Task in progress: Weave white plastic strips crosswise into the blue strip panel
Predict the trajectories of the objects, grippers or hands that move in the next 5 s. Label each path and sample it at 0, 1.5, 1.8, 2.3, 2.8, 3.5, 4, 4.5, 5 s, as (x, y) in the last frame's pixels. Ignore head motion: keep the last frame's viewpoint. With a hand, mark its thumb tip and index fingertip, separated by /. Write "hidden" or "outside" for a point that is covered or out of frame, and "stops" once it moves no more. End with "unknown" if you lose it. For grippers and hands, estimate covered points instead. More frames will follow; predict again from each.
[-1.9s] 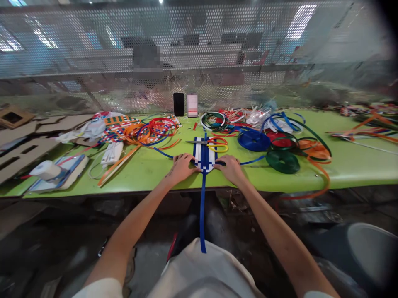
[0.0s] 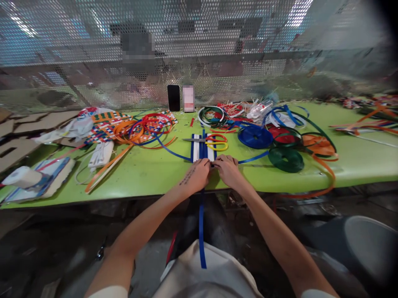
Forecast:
blue plastic strip: (210, 163) (215, 163) stops
left hand: (210, 170)/(213, 167) (215, 168)/(217, 161) (215, 168)/(217, 163) (215, 168)/(217, 163) (219, 172)/(217, 166) stops
right hand: (217, 166)/(210, 166) (220, 159)/(215, 156) (220, 158)/(214, 156) (235, 165)/(237, 160) (220, 162)/(223, 161) (215, 161)/(220, 159) (214, 160)/(220, 158) (217, 159)/(218, 158) (218, 161)/(217, 161)

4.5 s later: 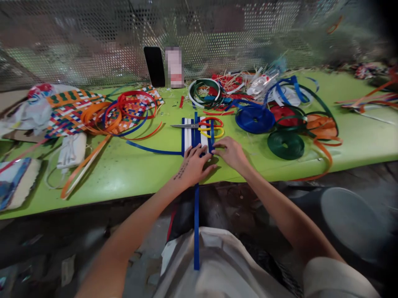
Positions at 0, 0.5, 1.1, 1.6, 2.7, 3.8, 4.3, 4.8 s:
right hand: (211, 149)/(212, 147) (213, 150)/(211, 151) (213, 150)/(209, 149) (217, 137)/(208, 132) (222, 150)/(211, 147) (212, 146)/(210, 143) (213, 147)/(209, 145) (214, 150)/(209, 144)

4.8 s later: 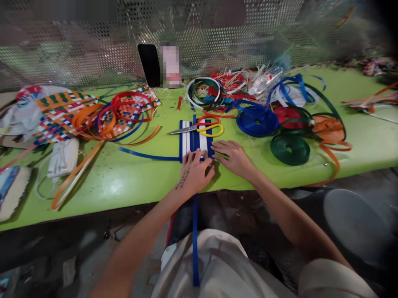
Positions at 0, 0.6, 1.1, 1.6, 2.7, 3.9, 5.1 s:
blue plastic strip: (210, 154) (211, 155) (211, 153) (187, 159) (180, 160) (179, 160) (180, 154)
left hand: (213, 166)/(212, 162) (213, 167)/(213, 160) (213, 163)/(212, 161) (190, 165)/(186, 155) (186, 168)/(183, 161) (139, 164)/(115, 151) (180, 156)/(178, 154)
right hand: (214, 155)/(208, 148) (213, 153)/(215, 154) (213, 156)/(216, 157) (193, 147)/(192, 150) (187, 163)/(181, 162) stops

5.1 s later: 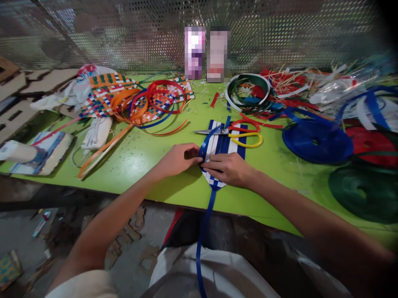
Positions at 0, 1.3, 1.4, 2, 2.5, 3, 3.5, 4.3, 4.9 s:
left hand: (202, 160)/(200, 157) (200, 162)/(201, 157) (200, 161)/(200, 153) (198, 159)/(204, 151) (197, 160)/(204, 153) (197, 159)/(204, 153) (197, 159)/(204, 154) (200, 158)/(205, 153) (201, 135)/(201, 123)

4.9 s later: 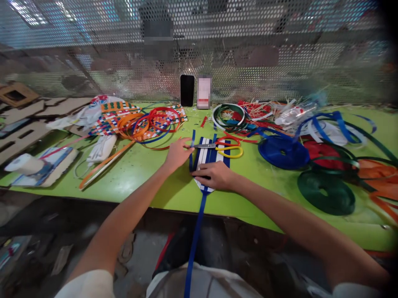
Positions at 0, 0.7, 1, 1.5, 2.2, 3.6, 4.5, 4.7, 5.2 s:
blue and white woven strip panel: (209, 161) (210, 161) (210, 160) (211, 161) (210, 162) (209, 168) (210, 170) (209, 170) (210, 166)
left hand: (194, 149)/(193, 139) (190, 149)/(188, 147) (192, 153)/(191, 155) (194, 161)/(197, 158) (193, 168)/(199, 159) (191, 168)/(196, 160) (193, 174)/(196, 175) (197, 185)/(199, 175) (189, 181)/(200, 170)
right hand: (197, 178)/(191, 176) (196, 178)/(191, 176) (197, 179)/(193, 177) (197, 179)/(192, 176) (196, 179)/(193, 176) (208, 164)/(200, 159) (225, 184)/(222, 180) (222, 190)/(220, 181) (227, 186)/(217, 178)

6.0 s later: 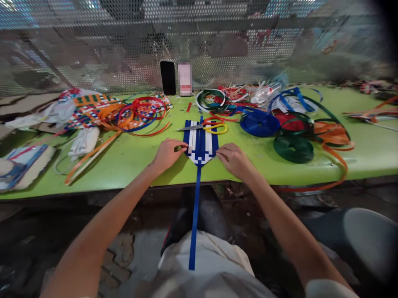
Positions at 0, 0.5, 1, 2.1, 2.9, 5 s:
long dark green plastic strip: (323, 108) (323, 108) (323, 108) (302, 72) (304, 98) hidden
left hand: (186, 148)/(189, 147) (185, 149)/(188, 148) (191, 132)/(193, 133) (170, 117)/(171, 116) (155, 120)/(154, 126) (155, 120)/(156, 117)
right hand: (217, 154)/(213, 155) (215, 154)/(215, 156) (240, 107)/(236, 105) (264, 92)/(258, 90) (255, 97)/(250, 94) unknown

